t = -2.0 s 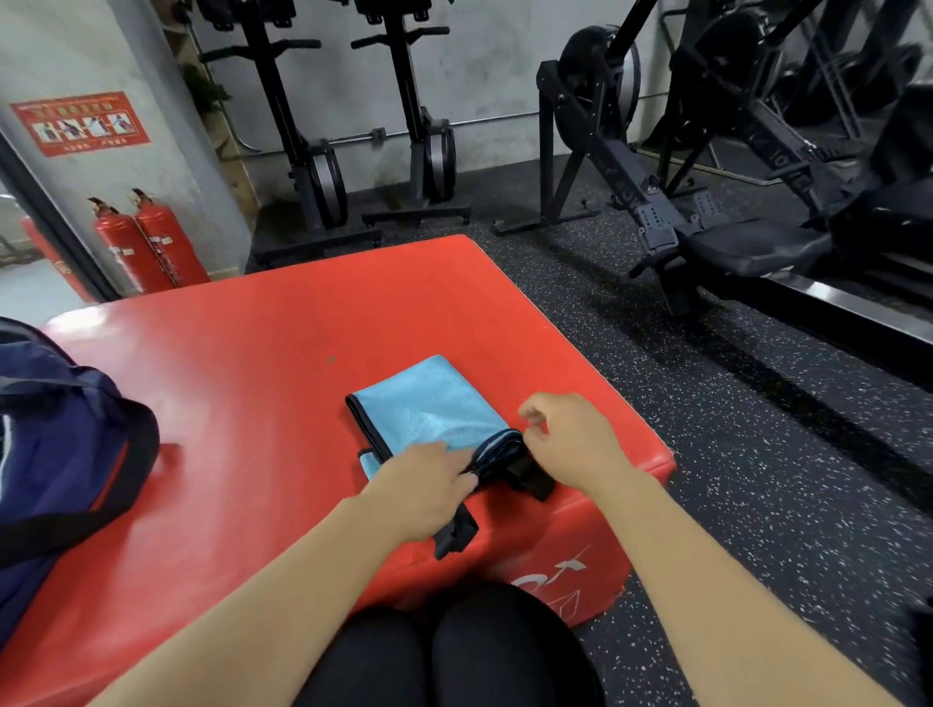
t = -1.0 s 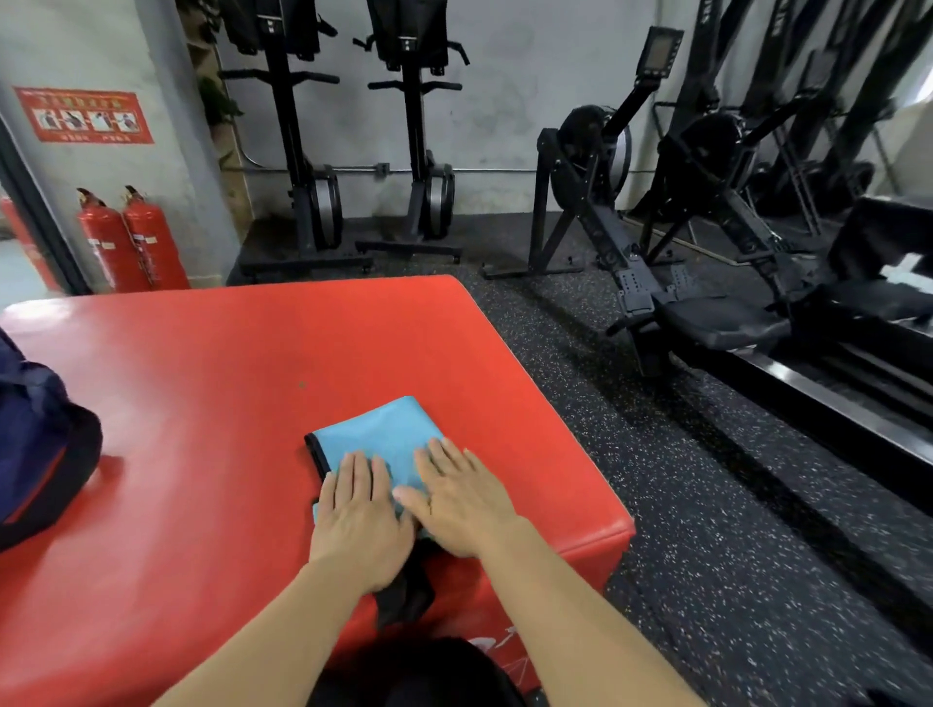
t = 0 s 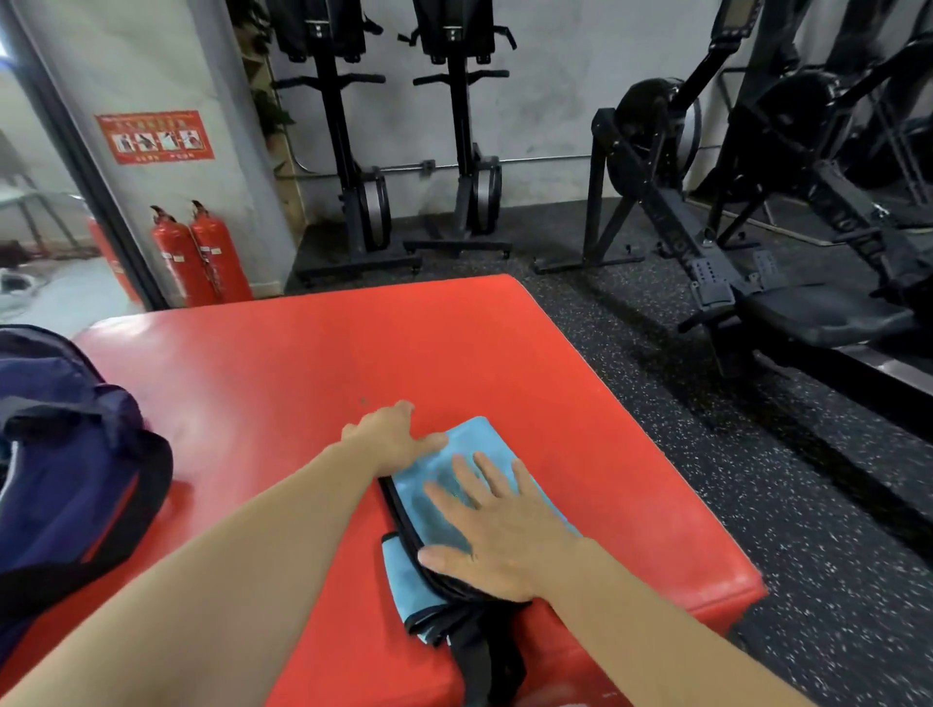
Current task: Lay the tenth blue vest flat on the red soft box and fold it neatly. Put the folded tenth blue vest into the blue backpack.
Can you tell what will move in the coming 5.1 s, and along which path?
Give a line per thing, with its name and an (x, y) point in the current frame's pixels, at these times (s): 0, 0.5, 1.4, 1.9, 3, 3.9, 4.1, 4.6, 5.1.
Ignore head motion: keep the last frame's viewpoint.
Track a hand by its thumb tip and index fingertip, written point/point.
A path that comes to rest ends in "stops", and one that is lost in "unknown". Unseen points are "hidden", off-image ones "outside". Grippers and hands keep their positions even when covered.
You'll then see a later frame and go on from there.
light blue vest with black straps: (464, 503) (458, 508) (442, 490) (458, 487) (438, 488) (438, 503) (438, 504) (346, 527) (98, 514)
left hand: (443, 435)/(410, 409) (467, 419)/(427, 423) (396, 430)/(381, 408) (390, 521)/(403, 501) (424, 502)/(391, 460) (422, 529)/(370, 531) (419, 532)/(392, 525) (209, 612)/(232, 587) outside
right hand: (429, 553)/(426, 474) (395, 537)/(409, 468) (470, 416)/(463, 394) (516, 490)/(498, 473) (446, 532)/(445, 468) (466, 505)/(511, 468) (461, 514)/(500, 481) (336, 570)/(335, 565) outside

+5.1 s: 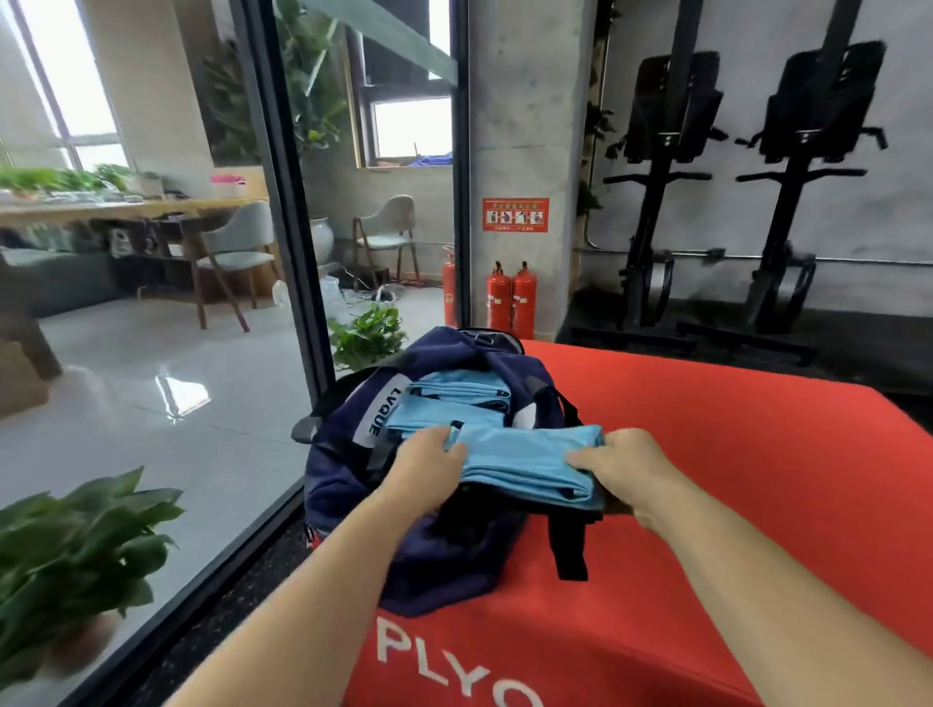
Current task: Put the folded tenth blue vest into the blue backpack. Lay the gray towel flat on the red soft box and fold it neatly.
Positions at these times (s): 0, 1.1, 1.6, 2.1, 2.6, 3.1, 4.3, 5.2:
light blue vest with black straps: (525, 466) (447, 419) (452, 428) (457, 422) (430, 410) (430, 410) hidden hidden
left hand: (459, 439)/(454, 455) (403, 385)/(381, 369) (427, 412)/(420, 390) (433, 399)/(427, 375) (546, 425)/(540, 387) outside/(927, 475) unknown
right hand: (566, 465)/(570, 465) (486, 392)/(499, 413) (433, 443)/(434, 411) (435, 443)/(443, 404) (575, 464)/(586, 411) outside unknown

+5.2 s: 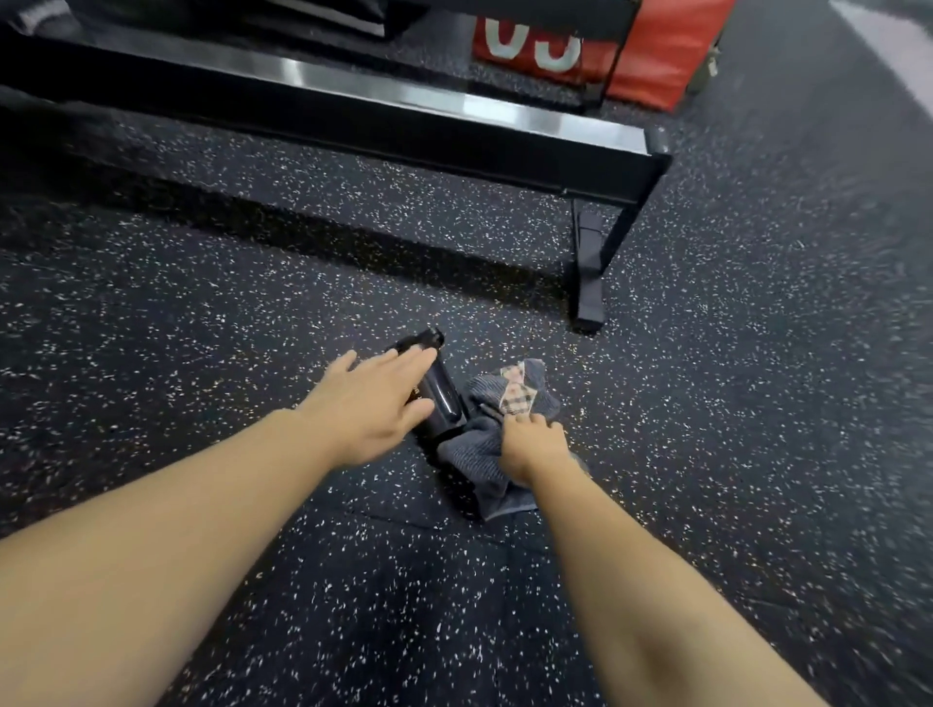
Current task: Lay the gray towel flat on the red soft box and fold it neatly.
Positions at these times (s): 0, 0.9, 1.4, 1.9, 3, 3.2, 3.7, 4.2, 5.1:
gray towel with plaid stripe: (503, 437) (443, 503) hidden hidden hidden hidden hidden hidden hidden
left hand: (431, 394)/(435, 339) (69, 455)/(70, 270) unknown
right hand: (510, 443)/(513, 424) (387, 340)/(380, 339) unknown

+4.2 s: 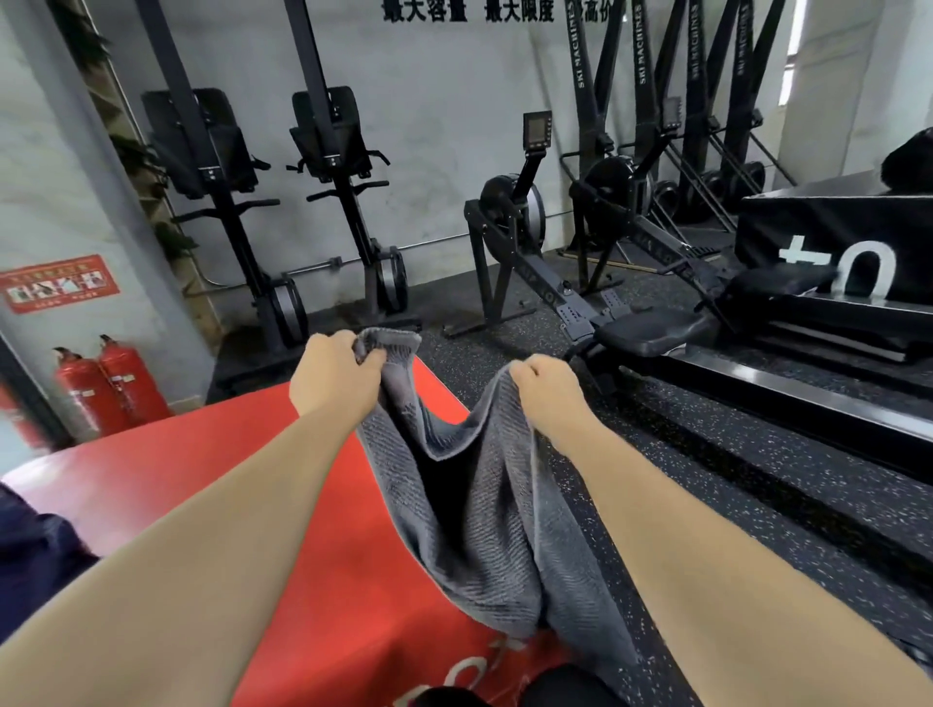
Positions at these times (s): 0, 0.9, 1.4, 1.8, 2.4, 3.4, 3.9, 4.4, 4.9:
gray towel with plaid stripe: (488, 503) (446, 482) (442, 491) (409, 505) (306, 540) (346, 602) (361, 593) (377, 587) (390, 495)
left hand: (378, 348)/(358, 369) (400, 497)/(425, 478) (446, 541)/(445, 490) (348, 529)/(306, 549) (194, 427)/(187, 444) (377, 494)/(354, 442) (375, 487)/(359, 477) (386, 471)/(379, 468) (320, 525)/(283, 576)
right hand: (518, 364)/(525, 393) (431, 275)/(434, 305) (411, 278)/(413, 308) (463, 270)/(463, 288) (472, 353)/(482, 354) (356, 488)/(365, 499) (393, 460)/(412, 481) (394, 446)/(391, 457) (433, 305)/(429, 312)

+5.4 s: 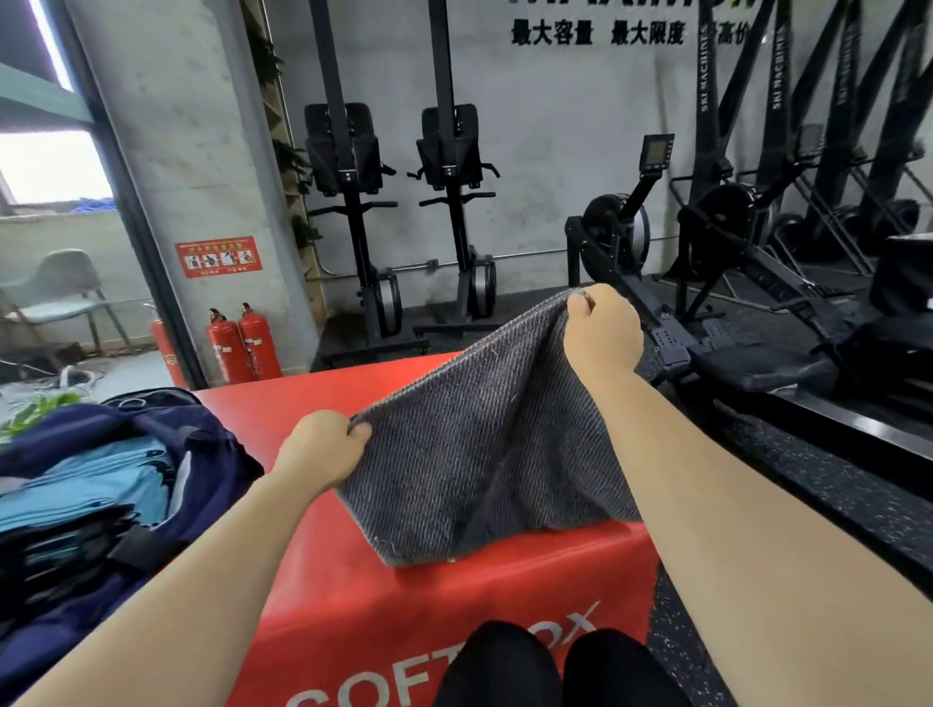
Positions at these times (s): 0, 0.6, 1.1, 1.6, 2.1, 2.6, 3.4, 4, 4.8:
gray towel with plaid stripe: (488, 445) (439, 428) (411, 412) (414, 460) (416, 466) (417, 479) (413, 484) (412, 485) (429, 503)
left hand: (362, 421)/(340, 452) (288, 324)/(271, 348) (247, 283)/(243, 290) (314, 382)/(312, 386) (313, 425)/(310, 427) (309, 493)/(309, 488) (289, 530)/(287, 531) (342, 546)/(352, 514) (376, 555)/(380, 527)
right hand: (584, 293)/(578, 306) (589, 274)/(583, 288) (565, 244)/(567, 256) (499, 354)/(497, 366) (505, 390)/(502, 401) (518, 447)/(510, 448) (481, 504)/(471, 477) (495, 515)/(474, 481) (484, 527)/(502, 507)

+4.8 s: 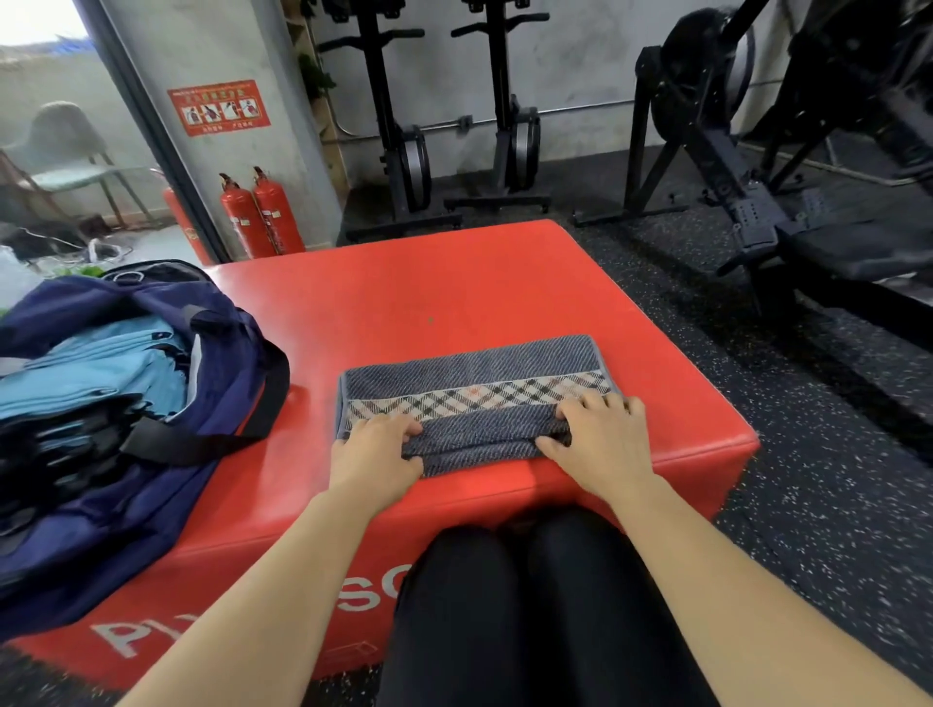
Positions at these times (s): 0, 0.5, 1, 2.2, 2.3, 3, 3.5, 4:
gray towel with plaid stripe: (475, 402) (473, 409) (477, 408) (480, 417) (479, 418) (479, 419) (487, 415) (491, 416)
left hand: (416, 456)/(419, 425) (354, 376)/(360, 369) (350, 471)/(373, 447) (445, 424)/(399, 378) (447, 424)/(399, 378) (433, 422)/(393, 381) (362, 446)/(336, 460) (364, 419)/(334, 395)
right hand: (540, 433)/(561, 410) (589, 343)/(577, 345) (609, 406)/(570, 382) (528, 403)/(547, 364) (531, 404)/(549, 364) (517, 380)/(543, 348) (410, 438)/(405, 407) (394, 454)/(398, 378)

